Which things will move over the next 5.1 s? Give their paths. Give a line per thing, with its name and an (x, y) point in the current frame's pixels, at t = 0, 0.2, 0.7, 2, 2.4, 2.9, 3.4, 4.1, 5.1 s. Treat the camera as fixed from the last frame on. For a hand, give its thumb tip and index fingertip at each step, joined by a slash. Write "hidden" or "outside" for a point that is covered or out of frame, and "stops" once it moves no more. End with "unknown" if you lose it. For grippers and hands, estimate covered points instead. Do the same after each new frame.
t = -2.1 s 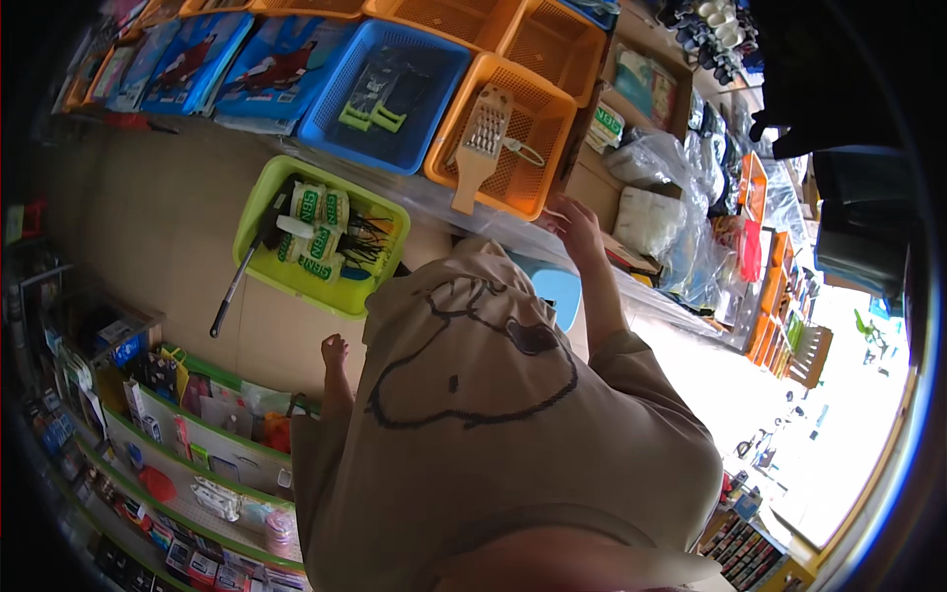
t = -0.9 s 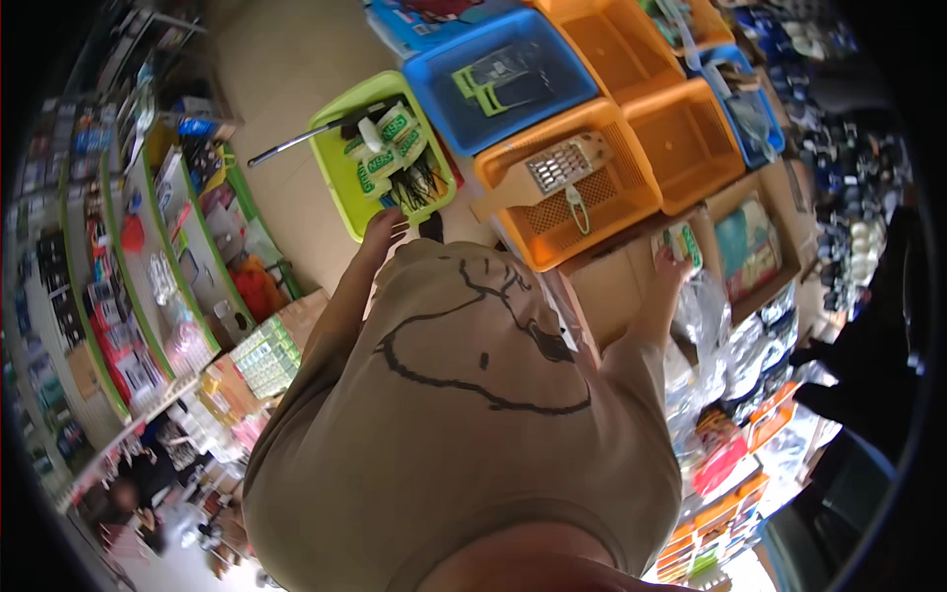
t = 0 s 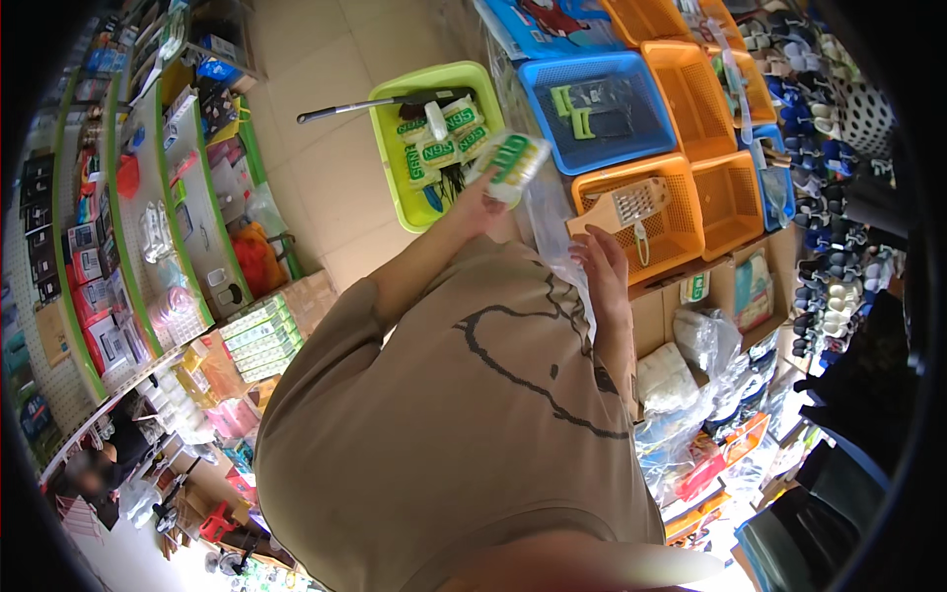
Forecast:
green and white N95 mask pack: (509, 163) (460, 163) (472, 140) stops
green and white N95 mask pack: (695, 287) (695, 287) (695, 287) (685, 278) (685, 288) (709, 291) (540, 187) (416, 157) (416, 157)
left hand: (499, 167)/(506, 173) (445, 169)/(459, 176) (451, 189)/(457, 197) (438, 217)/(430, 216) (410, 264)/(406, 264) (491, 210)/(489, 203) (536, 188)/(535, 179) (398, 178)/(401, 187) unknown
right hand: (591, 242)/(587, 228) (589, 247)/(585, 237) (588, 265)/(584, 256) (678, 288)/(669, 284) (686, 291)/(676, 285) (713, 303)/(708, 293) (603, 235)/(605, 213) (574, 252)/(565, 243) (593, 261)/(583, 254)

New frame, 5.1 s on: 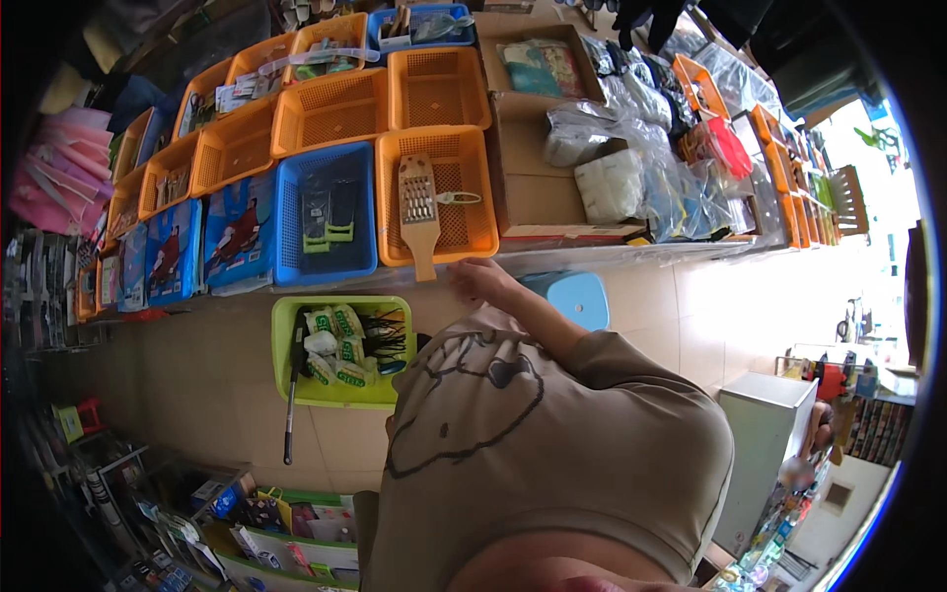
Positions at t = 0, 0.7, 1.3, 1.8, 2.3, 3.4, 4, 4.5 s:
clear bag of dark items: (583, 118) (580, 118) (574, 112) (571, 78) (493, 203) (368, 323) (391, 345) (391, 337)
right hand: (458, 264)/(452, 269) (588, 132)/(596, 117) (603, 100)/(604, 100) (610, 59)/(608, 48) (539, 124)/(532, 113) (367, 317)/(365, 305) (394, 341)/(396, 333) (416, 317)/(420, 318)

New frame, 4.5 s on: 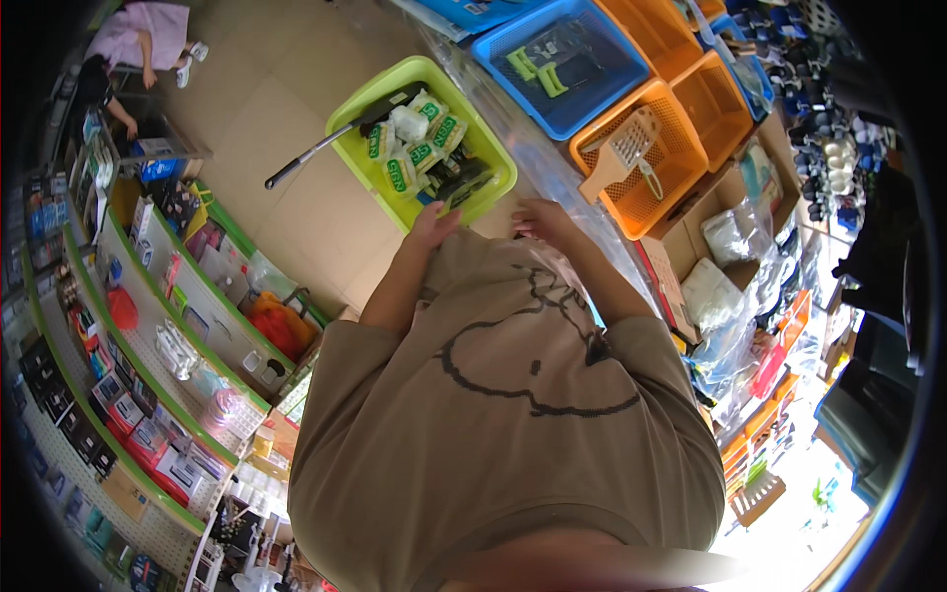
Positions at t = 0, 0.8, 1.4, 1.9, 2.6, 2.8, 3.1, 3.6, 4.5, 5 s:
clear bag of grey-white items: (734, 234) (734, 234) (734, 234) (732, 240) (748, 227) (615, 164) (486, 158) (458, 165) (464, 180) (464, 180)
left hand: (444, 205)/(451, 208) (417, 235)/(416, 236) (437, 259)/(434, 259) (450, 227)/(444, 227) (476, 194)/(475, 191) (489, 195)/(496, 198) (418, 181)/(459, 170) (414, 173)/(421, 166) (386, 253)/(387, 257) (468, 188)/(466, 194)
right hand: (525, 202)/(520, 204) (717, 241)/(717, 234) (754, 236)/(785, 214) (757, 247)/(761, 247) (796, 232)/(795, 207) (732, 171)/(727, 137) (543, 175)/(539, 147) (487, 185)/(490, 167) (592, 248)/(587, 243) (709, 320)/(719, 330)

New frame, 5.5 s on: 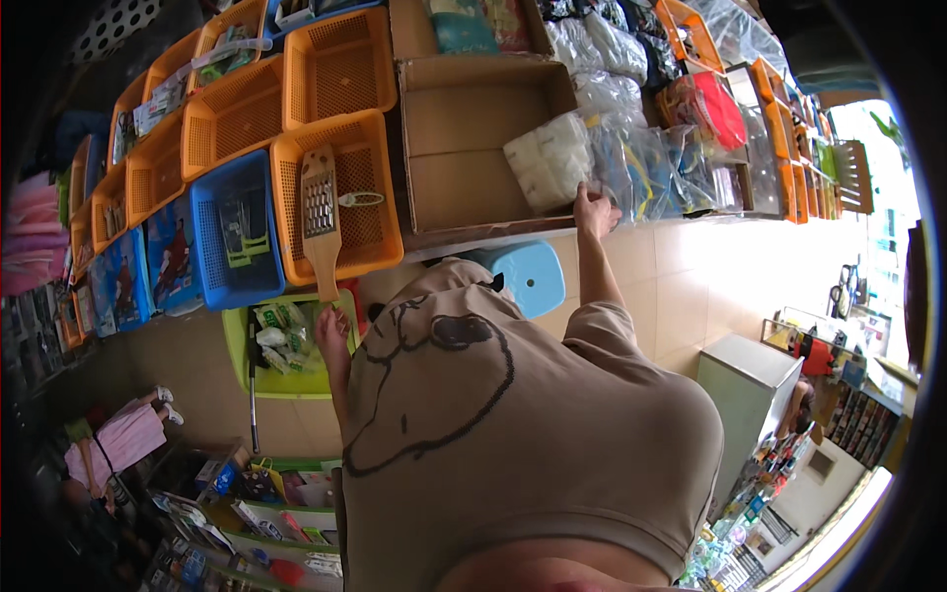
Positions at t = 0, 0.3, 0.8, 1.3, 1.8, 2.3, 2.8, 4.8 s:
clear bag of white masks: (552, 161) (552, 158) (469, 138) (329, 263) (279, 318) (246, 375) (303, 341) (322, 336)
left hand: (329, 313)/(329, 305) (327, 317)/(320, 311) (332, 288)/(318, 277) (313, 296)/(330, 258) (289, 333)/(312, 300) (248, 394)/(261, 371) (293, 348)/(295, 345) (296, 348)/(288, 362)
right hand: (582, 185)/(592, 200) (580, 168)/(599, 179) (488, 132)/(492, 122) (396, 252)/(392, 239) (257, 324)/(247, 316) (232, 380)/(226, 370) (325, 343)/(328, 339) (511, 320)/(512, 311)

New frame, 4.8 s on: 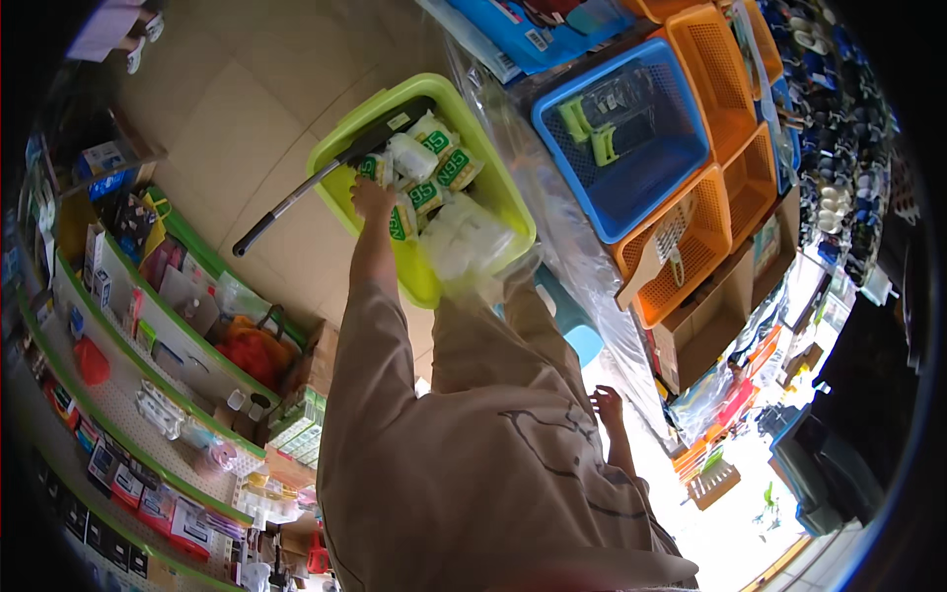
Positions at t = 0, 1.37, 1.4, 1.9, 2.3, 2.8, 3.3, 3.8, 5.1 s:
green and white N95 mask pack: (400, 219) (695, 366) (699, 367) (701, 386) (730, 392) (722, 313) (709, 251) (706, 244) (727, 274)
left hand: (392, 187)/(360, 184) (616, 367)/(619, 330) (617, 361)/(618, 320) (665, 366)/(665, 324) (719, 357)/(713, 309) (605, 302)/(598, 281) (482, 318)/(474, 306) (485, 357)/(472, 346) (434, 255)/(419, 238)
right hand: (595, 393)/(595, 386) (655, 371)/(674, 344) (665, 372)/(678, 343) (677, 388)/(684, 347) (720, 379)/(719, 347) (715, 310)/(706, 300) (701, 243)/(693, 247) (696, 237)/(680, 237) (615, 340)/(632, 313)

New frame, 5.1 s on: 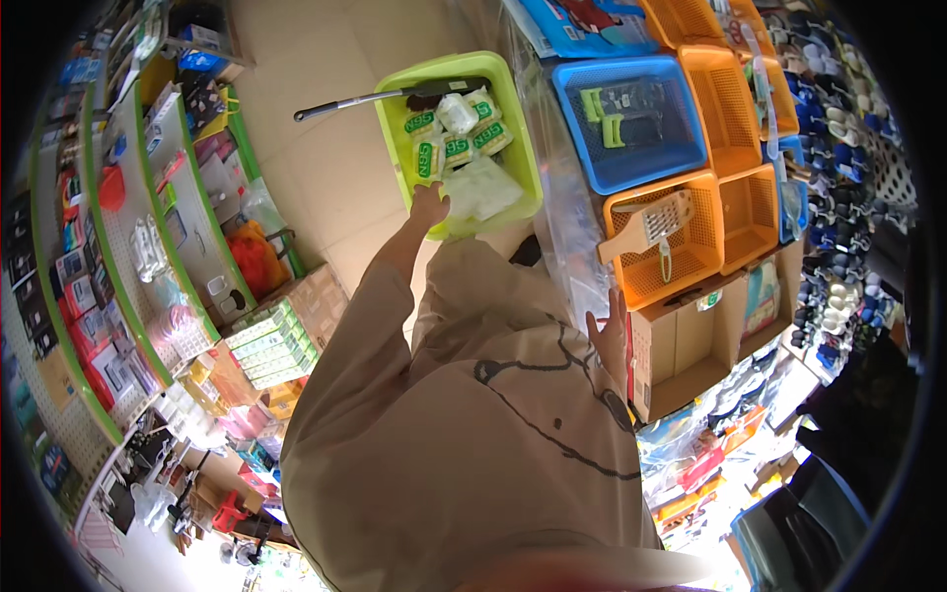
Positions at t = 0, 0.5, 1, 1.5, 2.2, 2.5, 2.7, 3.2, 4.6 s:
green and white N95 mask pack: (428, 158) (427, 160) (427, 152) (538, 119) (709, 345) (714, 333) (716, 308) (717, 288) (729, 296)
left hand: (448, 199)/(441, 183) (447, 191)/(443, 177) (440, 183)/(432, 164) (508, 194)/(520, 158) (630, 309)/(655, 303) (551, 274)/(565, 254) (463, 280)/(460, 263) (446, 296)/(437, 281) (449, 185)/(447, 174)
right hand: (592, 315)/(613, 290) (585, 322)/(604, 302) (580, 319)/(598, 301) (583, 281)/(600, 256) (686, 340)/(685, 330) (702, 326)/(694, 324) (706, 302)/(700, 304) (702, 284)/(696, 296) (591, 305)/(613, 283)

